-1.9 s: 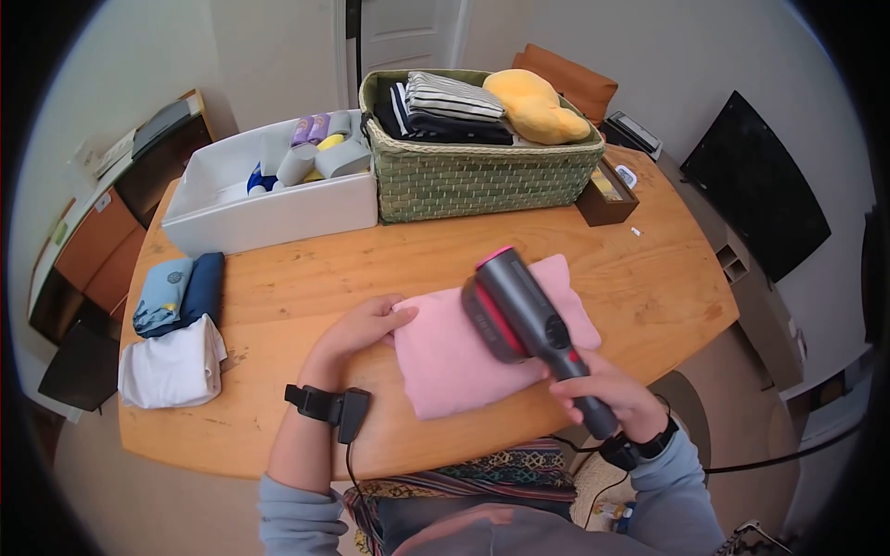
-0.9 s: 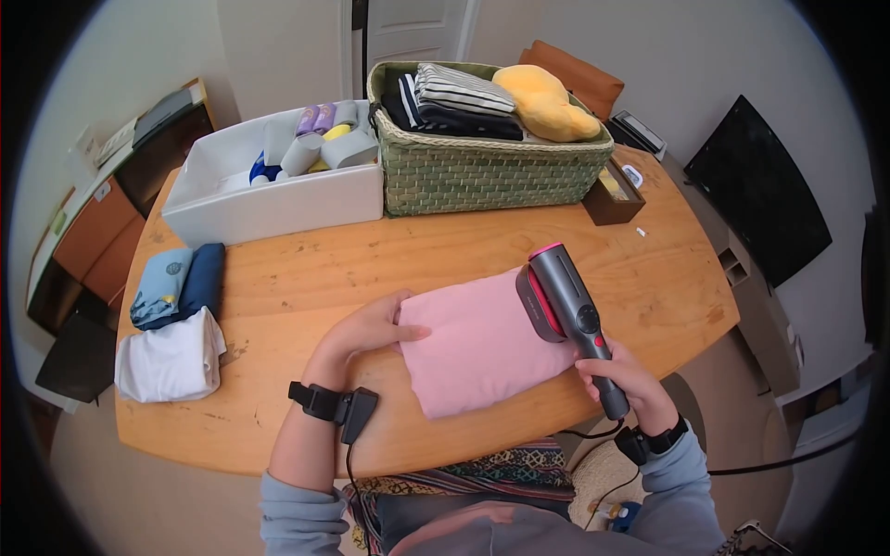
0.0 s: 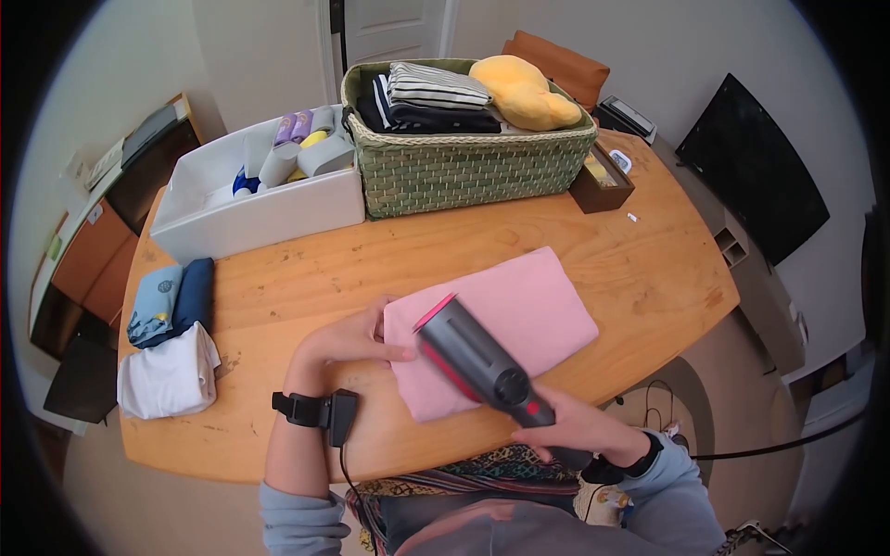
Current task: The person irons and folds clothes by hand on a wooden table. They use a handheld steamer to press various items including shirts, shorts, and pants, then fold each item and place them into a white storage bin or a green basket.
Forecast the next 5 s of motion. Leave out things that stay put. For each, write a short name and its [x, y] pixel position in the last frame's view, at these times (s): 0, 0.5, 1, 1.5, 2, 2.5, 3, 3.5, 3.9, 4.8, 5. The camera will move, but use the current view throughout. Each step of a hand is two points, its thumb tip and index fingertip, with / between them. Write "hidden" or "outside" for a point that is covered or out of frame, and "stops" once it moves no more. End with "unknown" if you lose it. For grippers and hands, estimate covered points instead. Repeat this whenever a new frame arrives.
gray and pink handheld steamer: [480, 364] [512, 352] [625, 303] [630, 275] stops
folded pink drawstring shorts: [503, 322] [477, 330] [489, 334] [488, 333] [474, 321] [415, 285] [404, 277] [322, 326] [162, 332] [150, 368] [148, 368]
left hand: [409, 354]/[409, 308] [404, 363]/[411, 310] [404, 364]/[411, 311] [402, 361]/[409, 310] [387, 311]/[380, 317] [353, 287]/[345, 275] [338, 287]/[330, 276] [256, 326]/[252, 309] [79, 311]/[80, 290] [209, 366]/[179, 331] [205, 371]/[188, 326]
right hand: [515, 433]/[508, 399] [533, 420]/[527, 390] [626, 352]/[628, 344] [636, 301]/[632, 299] [601, 320]/[606, 290] [494, 296]/[481, 267] [496, 280]/[470, 263] [494, 274]/[472, 269] stops

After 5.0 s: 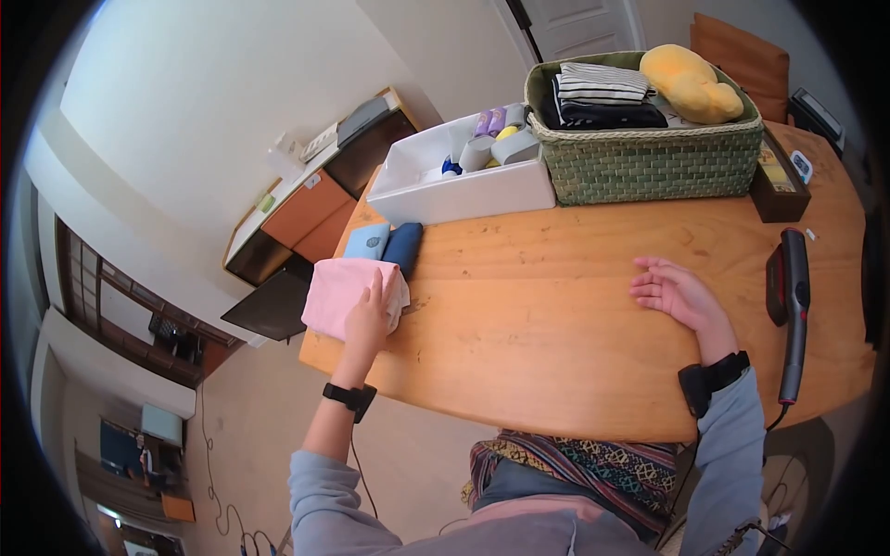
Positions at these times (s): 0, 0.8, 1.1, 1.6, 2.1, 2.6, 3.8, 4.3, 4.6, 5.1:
folded pink drawstring shorts: [345, 295] [333, 291] [333, 291] [333, 291] [333, 291] [333, 291] [379, 306] [392, 307] [386, 308] [378, 323]
left hand: [392, 304]/[387, 268] [414, 252]/[391, 228] [449, 154]/[428, 131] [457, 178]/[443, 166] [437, 165]/[432, 161] [441, 195]/[436, 203] [353, 292]/[353, 278] [362, 300]/[348, 282] [357, 304]/[357, 290] [351, 336]/[349, 322]
right hand: [656, 268]/[640, 262] [657, 268]/[642, 263] [656, 268]/[640, 265] [653, 269]/[638, 265] [656, 271]/[640, 264] [656, 267]/[640, 263] [485, 289]/[487, 288] [440, 307]/[458, 279] [430, 295]/[446, 281] [410, 357]/[398, 349]

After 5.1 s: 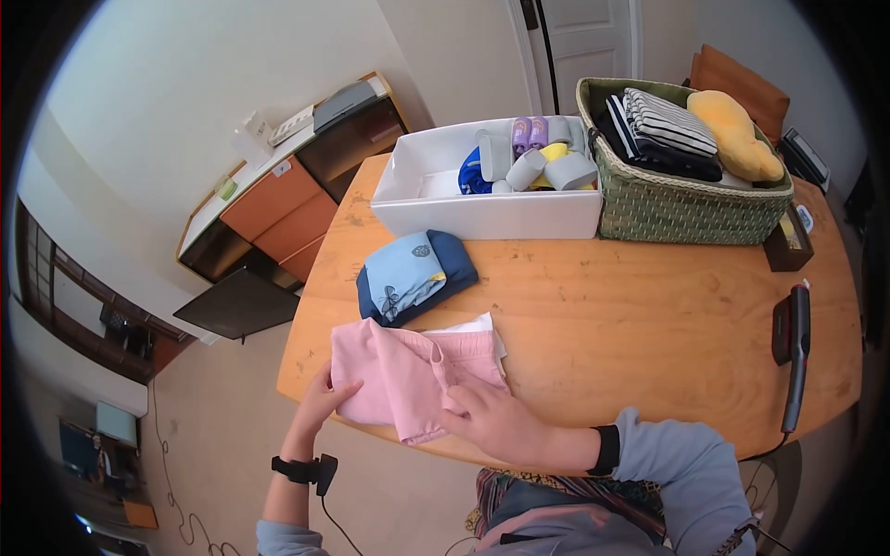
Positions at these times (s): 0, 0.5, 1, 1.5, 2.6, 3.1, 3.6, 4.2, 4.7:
folded pink drawstring shorts: [410, 375] [423, 368] [417, 346] [605, 326] [492, 376] [535, 406] [528, 417] stops
folded white shirt: [476, 331] [476, 331] [476, 331] [427, 371] [427, 305] [474, 363] [469, 374] [473, 376] [479, 413]
light blue and navy folded clothes: [413, 275] [413, 275] [413, 275] [413, 275] [413, 275] [413, 275] [413, 275] [443, 281] [485, 316]
left hand: [361, 382]/[351, 359] [362, 389]/[351, 384] [327, 346]/[330, 331] [430, 408]/[442, 356] [348, 339]/[346, 255] [478, 404]/[493, 365] [379, 280]/[355, 277] [413, 277]/[401, 263] [402, 322]/[398, 290]
right hand: [463, 421]/[448, 413] [496, 395]/[508, 341] [494, 344]/[485, 318] [688, 323]/[675, 300] [569, 369]/[552, 353] [552, 355]/[540, 351] [523, 353]/[528, 325] [525, 360]/[538, 337] [525, 361]/[533, 334]

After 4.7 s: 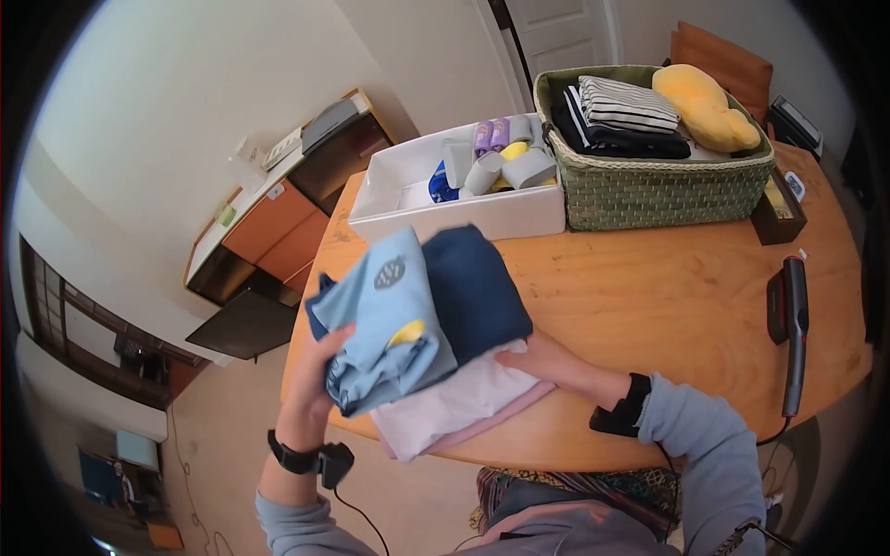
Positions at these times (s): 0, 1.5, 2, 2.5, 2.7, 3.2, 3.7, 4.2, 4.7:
folded pink drawstring shorts: [501, 414] [482, 279] [377, 228] [434, 206] [437, 207] [440, 179] [444, 149] [445, 165] [445, 165]
folded white shirt: [452, 410] [405, 370] [330, 247] [389, 208] [390, 207] [405, 193] [421, 178] [438, 164] [438, 164]
light blue and navy folded clothes: [413, 317] [409, 313] [330, 165] [390, 164] [397, 162] [404, 167] [408, 175] [398, 174] [398, 174]
navy and white wide-striped garment: [574, 117] [574, 117] [574, 117] [574, 117] [574, 117] [574, 117] [574, 117] [574, 117] [583, 101]
left hand: [357, 327]/[360, 299] [369, 326]/[358, 300] [300, 202]/[292, 185] [362, 170]/[348, 157] [374, 170]/[355, 151] [394, 156]/[392, 140] [416, 164]/[410, 147] [542, 116]/[535, 90] [602, 144]/[576, 106]
right hand: [496, 358]/[507, 332] [451, 325]/[464, 293] [368, 142]/[391, 116] [411, 164]/[449, 124] [420, 166]/[457, 126] [425, 171]/[452, 132] [450, 182]/[448, 158] [628, 126]/[625, 92] [639, 156]/[642, 102]

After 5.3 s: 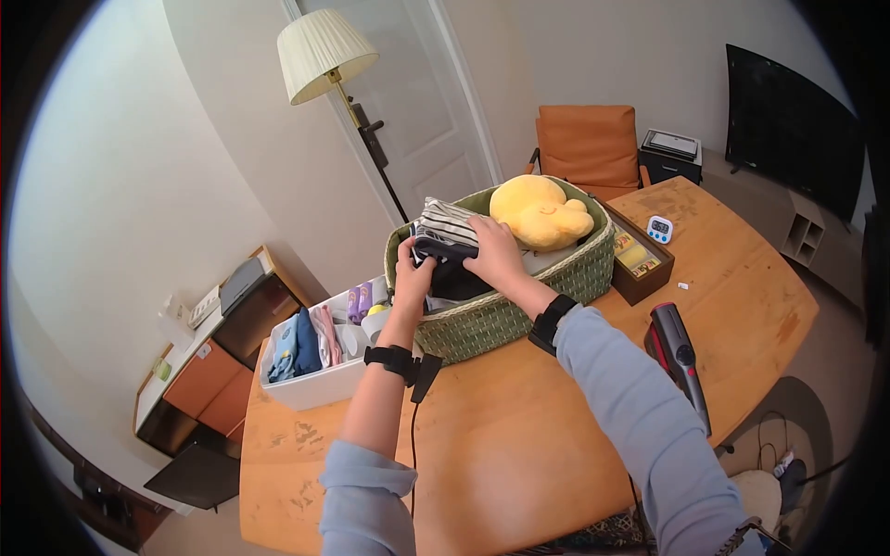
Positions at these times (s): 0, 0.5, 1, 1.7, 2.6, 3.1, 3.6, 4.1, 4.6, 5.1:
white garment with thin black stripes: [449, 222] [364, 188] [287, 401] [390, 465] [390, 465] [390, 465] [447, 413] [281, 434] [332, 416] [316, 417]
dark garment with white web print: [445, 249] [358, 233] [292, 433] [396, 432] [421, 429] [320, 359] [399, 408] stops
navy and white wide-striped garment: [420, 256] [330, 248] [283, 447] [364, 408] [379, 402] [262, 430] [310, 449] [246, 394] [260, 426] [260, 426]
plain black garment: [452, 278] [371, 275] [311, 472] [275, 411] [368, 460] stops
small white garment: hidden hidden [361, 490] [337, 498] [337, 498] [337, 498] [357, 505] [255, 443] [271, 455] [271, 455]
left hand: [433, 258]/[418, 237] [333, 247]/[311, 218] [278, 456]/[255, 432] [253, 419]/[236, 399] [344, 400]/[345, 388] [163, 377]/[153, 361] [364, 493]/[357, 475] [228, 420]/[221, 409] [349, 458]/[339, 430] [380, 405]/[374, 396]
right hand: [468, 259]/[469, 222] [395, 246]/[391, 192] [327, 437]/[320, 399] [415, 437]/[392, 400] [425, 372]/[421, 367] [317, 305]/[306, 294] [455, 424]/[440, 416] [319, 372]/[318, 360] [396, 377]/[391, 367] [478, 285]/[484, 255]

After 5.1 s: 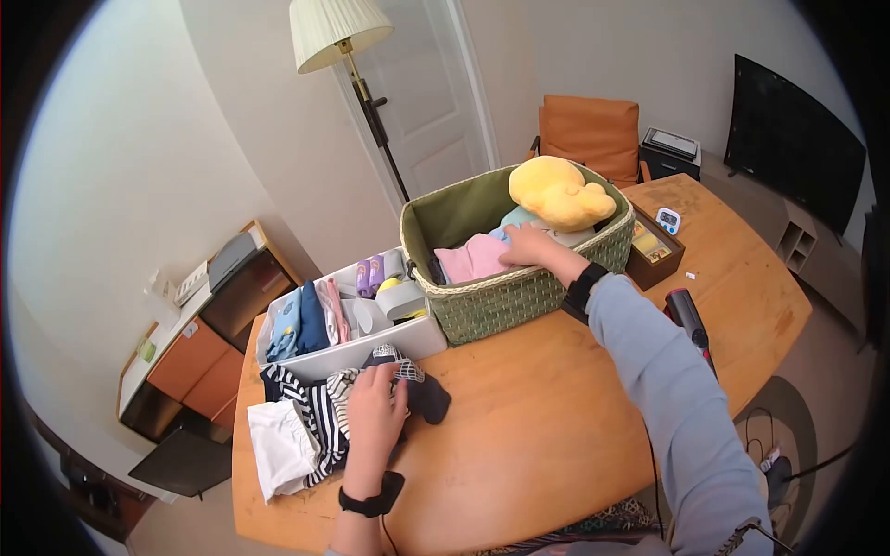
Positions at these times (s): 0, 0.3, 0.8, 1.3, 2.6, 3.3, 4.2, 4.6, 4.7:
small pink garment: [473, 259] [469, 257] [465, 240] [291, 256] [325, 441] [317, 437] stops
pale blue garment: [502, 236] [502, 233] [478, 245] [410, 280] [300, 459] [272, 419] stops
left hand: [403, 385]/[396, 376] [421, 381]/[416, 372] [426, 388]/[422, 376] [408, 353]/[379, 319] [305, 428]/[279, 400] [405, 394]/[401, 382] [401, 381]/[404, 381] [406, 386]/[404, 384] [416, 404]/[407, 390]
right hand: [500, 262]/[505, 232] [492, 281]/[501, 235] [482, 231]/[481, 214] [345, 209]/[323, 182] [395, 419]/[374, 394] [493, 262]/[497, 241] [499, 269]/[505, 256] [518, 248]/[519, 243] [540, 277]/[542, 269]

